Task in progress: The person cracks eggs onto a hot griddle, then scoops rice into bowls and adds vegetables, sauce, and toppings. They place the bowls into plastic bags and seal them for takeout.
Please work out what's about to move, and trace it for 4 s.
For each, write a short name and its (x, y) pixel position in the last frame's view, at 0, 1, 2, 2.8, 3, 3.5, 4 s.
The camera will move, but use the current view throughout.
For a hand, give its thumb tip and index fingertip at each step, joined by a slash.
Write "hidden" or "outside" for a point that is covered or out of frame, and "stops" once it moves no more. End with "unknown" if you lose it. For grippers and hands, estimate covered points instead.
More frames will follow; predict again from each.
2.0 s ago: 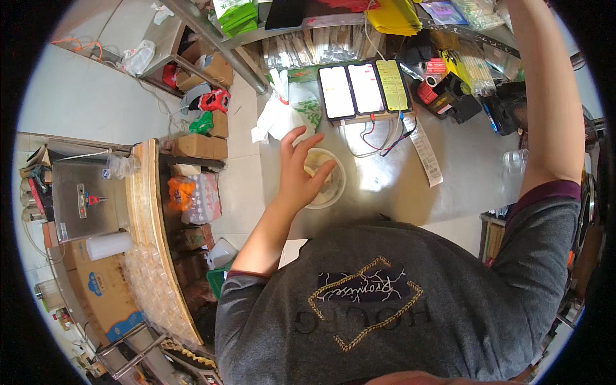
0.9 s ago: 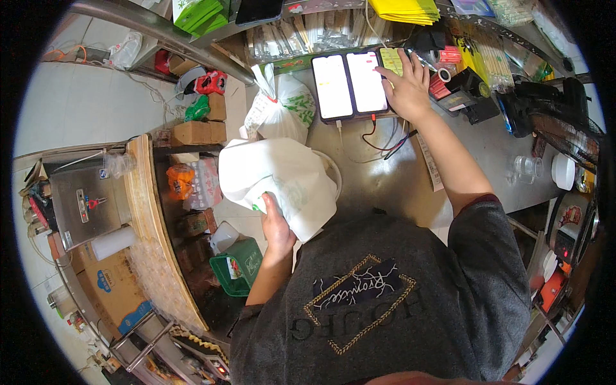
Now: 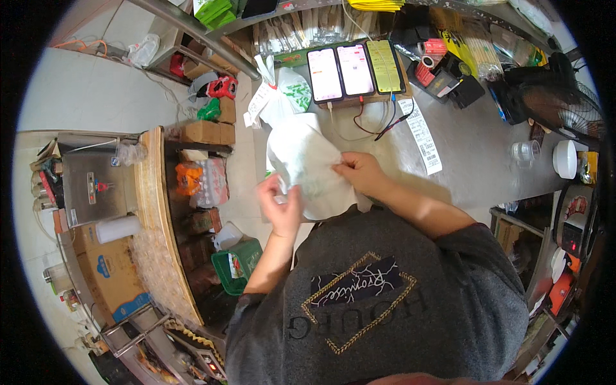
white plastic bag with green print: (308, 168) (348, 170) (314, 200) (333, 198) (334, 195) (360, 177) (348, 184)
round clear lidded food container: (309, 162) (309, 162) (309, 162) (341, 172) stops
left hand: (297, 184)/(281, 176) (289, 220)/(291, 206) (279, 215)/(277, 208) (302, 169)/(303, 165) (311, 168)/(302, 161) (315, 174)/(312, 167) (304, 178)/(300, 179)
right hand: (332, 172)/(337, 173) (402, 152)/(392, 136) (339, 146)/(340, 134) (365, 164)/(363, 156) (367, 176)/(365, 152) (311, 35)/(327, 36) (391, 115)/(385, 113)

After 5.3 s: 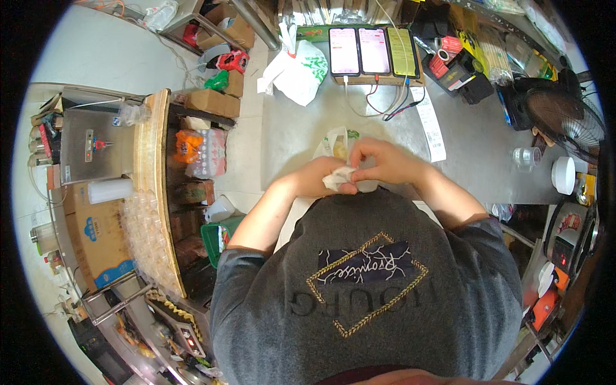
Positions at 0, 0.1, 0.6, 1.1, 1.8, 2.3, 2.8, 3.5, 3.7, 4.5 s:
white plastic bag with green print: (343, 154) (345, 155) (345, 162) (350, 163) (351, 161) (352, 155) (360, 168) stops
long paper receipt: (430, 124) (430, 124) (430, 124) (430, 124) (430, 124) (430, 124) (434, 124) (365, 137) (365, 138) (381, 152)
left hand: (349, 190)/(353, 183) (347, 174)/(352, 176) (327, 169)/(325, 167) (292, 162)/(292, 157) (308, 170)/(312, 175) (336, 181)/(340, 180) (337, 155)/(338, 143) (336, 120)/(343, 115) (334, 122)/(344, 117) (363, 133)/(366, 126)
right hand: (350, 178)/(352, 163) (357, 181)/(362, 171) (357, 147)/(355, 147) (382, 139)/(377, 137) (392, 124)/(390, 130) (360, 171)/(345, 163) (428, 149)/(428, 134) (467, 68)/(474, 58) (474, 69)/(476, 73) (372, 129)/(377, 117)

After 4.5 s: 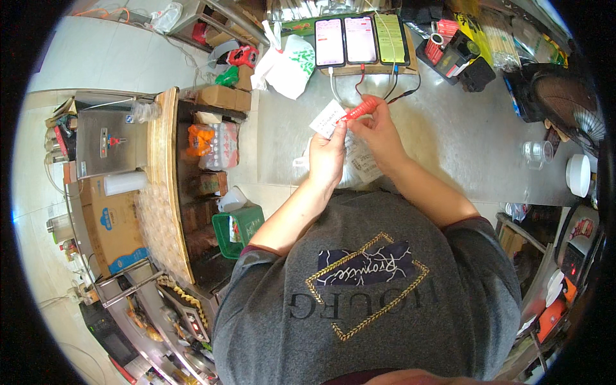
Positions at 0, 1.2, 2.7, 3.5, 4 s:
white plastic bag with green print: (352, 164) (343, 151) hidden (306, 185) (306, 185)
long paper receipt: (348, 142) (340, 166) hidden hidden hidden
red sealing sticker strip: (359, 111) (338, 141) hidden hidden hidden
left hand: (342, 124)/(347, 117) (337, 147)/(330, 147) (511, 268)/(518, 262) (526, 304)/(525, 301) (491, 306)/(492, 306)
right hand: (350, 120)/(357, 107) (346, 150)/(347, 141) (472, 301)/(472, 296) (482, 341)/(481, 339) (388, 366)/(383, 366)

